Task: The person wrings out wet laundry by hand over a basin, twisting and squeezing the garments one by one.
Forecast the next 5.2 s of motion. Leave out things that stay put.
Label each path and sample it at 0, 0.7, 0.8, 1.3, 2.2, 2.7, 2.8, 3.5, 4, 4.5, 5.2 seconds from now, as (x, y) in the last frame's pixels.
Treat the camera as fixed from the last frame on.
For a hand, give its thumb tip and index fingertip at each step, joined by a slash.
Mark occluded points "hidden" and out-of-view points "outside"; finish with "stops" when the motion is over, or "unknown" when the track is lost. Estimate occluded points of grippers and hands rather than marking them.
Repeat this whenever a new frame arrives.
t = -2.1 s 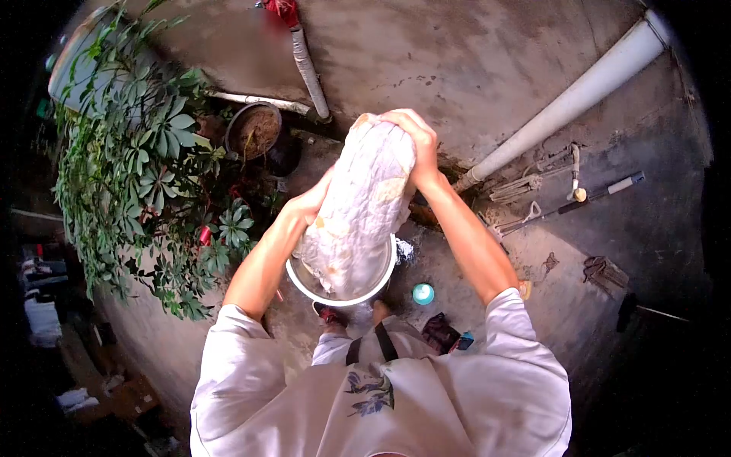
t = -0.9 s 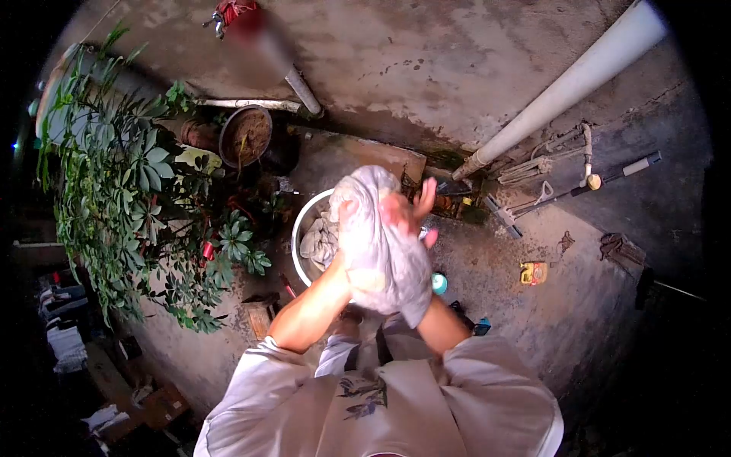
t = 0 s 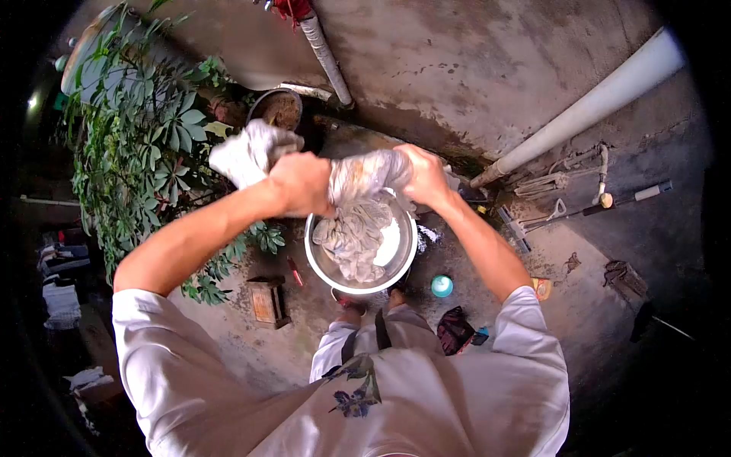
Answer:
wet pale patterned cloth: (348, 177) (372, 96) (379, 85) (393, 79) (332, 133) (359, 210) (369, 208) (390, 206) (389, 192) (366, 165) (355, 94)
left hand: (330, 219)/(307, 193) (333, 74)/(340, 65) (340, 67)/(352, 51) (358, 50)/(355, 45) (300, 208)/(325, 151) (336, 135)/(423, 164) (341, 144)/(422, 162) (367, 143)/(433, 173) (364, 177)/(399, 208) (342, 205)/(339, 203) (316, 79)/(319, 61)
right hand: (395, 174)/(396, 151) (393, 141)/(393, 134) (395, 138)/(396, 135) (404, 131)/(400, 127) (380, 127)/(382, 113) (359, 179)/(344, 168) (374, 159)/(346, 136) (398, 222)/(429, 206) (414, 144)/(436, 130) (418, 135)/(403, 117) (397, 121)/(396, 105)

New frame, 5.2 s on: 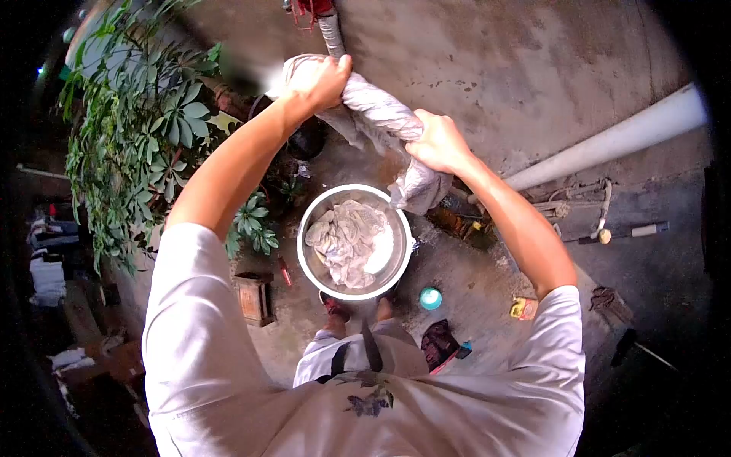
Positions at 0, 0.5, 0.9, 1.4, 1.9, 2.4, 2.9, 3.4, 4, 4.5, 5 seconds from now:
wet pale patterned cloth: (375, 109) (382, 104) (391, 88) (389, 71) (378, 98) (363, 148) (348, 241) (375, 257) (381, 267) (383, 273) (389, 222)
left hand: (334, 86)/(339, 67) (355, 68)/(360, 54) (374, 39)/(382, 29) (384, 4)/outside (327, 50)/(325, 42) (334, 207)/(338, 184) (318, 162)/(402, 177) (357, 200)/(416, 229) (351, 210)/(412, 233) (373, 261)/(428, 295) (379, 261)/(375, 201)
right hand: (416, 144)/(416, 126) (404, 159)/(399, 145) (397, 138)/(384, 127) (400, 127)/(382, 117) (414, 149)/(401, 130) (403, 143)/(404, 121) (354, 208)/(326, 197) (398, 235)/(425, 201) (361, 282)/(362, 256) (386, 224)/(425, 217) (429, 216)/(417, 192)

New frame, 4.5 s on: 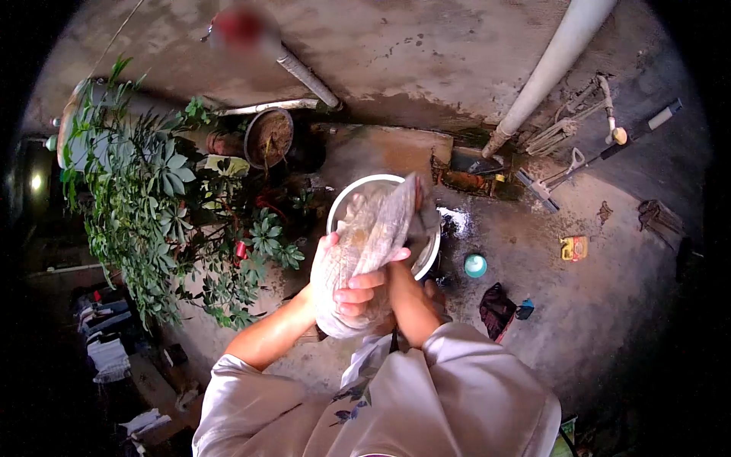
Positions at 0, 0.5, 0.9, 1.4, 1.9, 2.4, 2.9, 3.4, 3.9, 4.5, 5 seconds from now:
wet pale patterned cloth: (365, 246) (357, 193) (365, 202) (360, 215) (357, 166) (333, 131) (335, 118) (322, 110) (308, 107) (363, 159) (351, 214)
left hand: (328, 233)/(408, 255) (349, 234)/(339, 179) (353, 190)/(374, 195) (340, 198)/(363, 196) (352, 198)/(364, 185) (314, 161)/(304, 149) (310, 119)/(308, 105) (306, 84)/(304, 74) (270, 106)/(270, 89) (344, 180)/(344, 173) (331, 259)/(343, 238)
right hand: (368, 199)/(403, 178) (401, 174)/(380, 155) (408, 161)/(407, 127) (352, 184)/(379, 152) (396, 130)/(381, 113) (369, 120)/(355, 106) (353, 138)/(362, 122) (323, 137)/(313, 130) (326, 127)/(324, 127) (365, 164)/(405, 153) (376, 162)/(373, 154)

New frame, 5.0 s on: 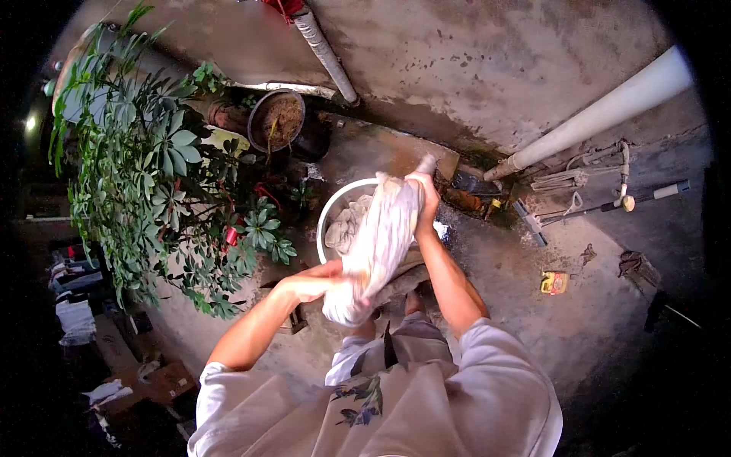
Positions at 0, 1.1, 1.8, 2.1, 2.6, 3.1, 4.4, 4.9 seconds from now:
wet pale patterned cloth: (379, 238) (408, 235) (411, 235) (409, 229) (436, 218) (432, 162) (425, 126) (423, 112)
left hand: (361, 288)/(368, 262) (387, 257)/(404, 268) (404, 262)/(413, 258) (404, 254)/(414, 262) (422, 250)/(426, 245) (414, 215)/(416, 194) (389, 118)/(389, 99) (387, 105)/(390, 80)
right hand: (409, 184)/(407, 176) (407, 199)/(430, 180) (434, 200)/(448, 176) (403, 221)/(418, 214) (463, 181)/(470, 175) (476, 137)/(465, 117) (444, 166)/(437, 155) (442, 160)/(424, 150)

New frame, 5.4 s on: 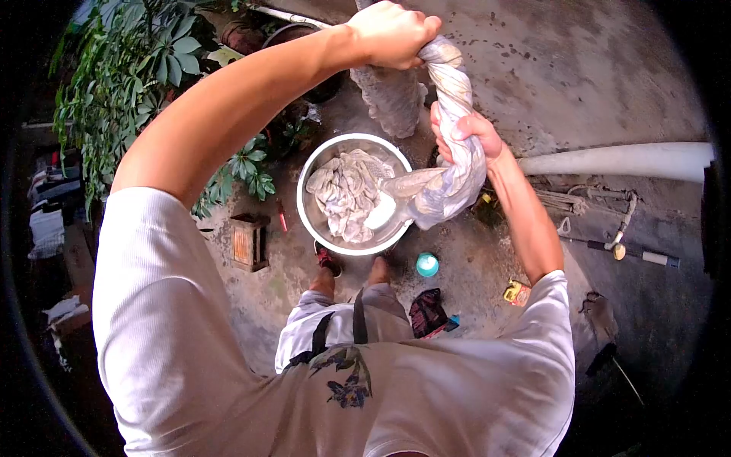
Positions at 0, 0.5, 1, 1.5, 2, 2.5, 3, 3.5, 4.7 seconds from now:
wet pale patterned cloth: (449, 80) (436, 78) (382, 126) (384, 180) (419, 156) (438, 135) (460, 138) (475, 134) (495, 127)
left hand: (415, 58)/(424, 32) (422, 112)/(403, 73) (372, 82)/(415, 135) (395, 136)/(411, 188) (392, 198)/(414, 124) (425, 163)/(432, 130) (458, 171)/(460, 117) (464, 166)/(471, 106) (494, 147)/(510, 112)
right hand: (456, 133)/(436, 121) (471, 101)/(468, 79) (465, 123)/(495, 57) (388, 143)/(442, 125) (478, 165)/(465, 149) (493, 118)/(473, 108) (505, 124)/(492, 108) (496, 97)/(495, 92) (558, 129)/(532, 79)

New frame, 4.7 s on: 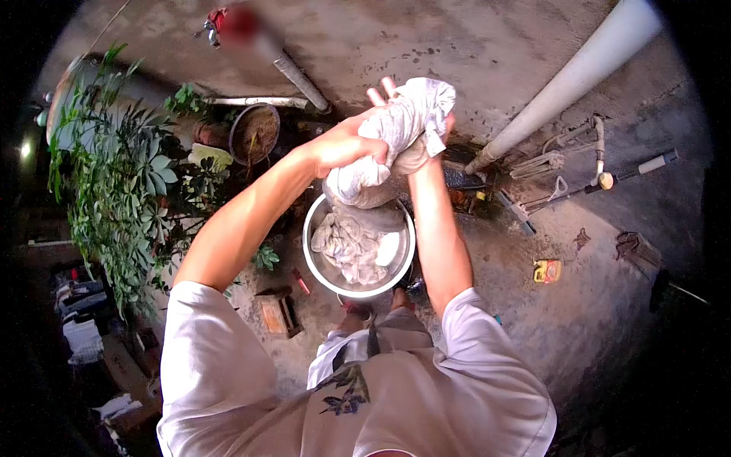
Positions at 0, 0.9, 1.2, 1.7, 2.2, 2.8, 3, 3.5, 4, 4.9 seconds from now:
wet pale patterned cloth: (386, 137) (390, 138) (391, 148) (372, 166) (354, 161) (353, 139) (325, 159) (296, 185) (243, 282) (303, 293)
left hand: (382, 155)/(396, 118) (388, 161)/(374, 123) (388, 175)/(396, 119) (351, 184)/(388, 142) (360, 160)/(367, 119) (353, 123)/(349, 96) (319, 102)/(328, 104) (242, 185)/(264, 182) (288, 306)/(246, 259) (302, 294)/(311, 271)
right hand: (449, 105)/(405, 78) (394, 96)/(404, 96) (406, 100)/(397, 106) (413, 179)/(436, 124) (378, 93)/(381, 88) (462, 122)/(452, 125) (372, 214)/(411, 173) (318, 190)/(319, 171) (237, 268)/(236, 249) (323, 253)/(333, 232)

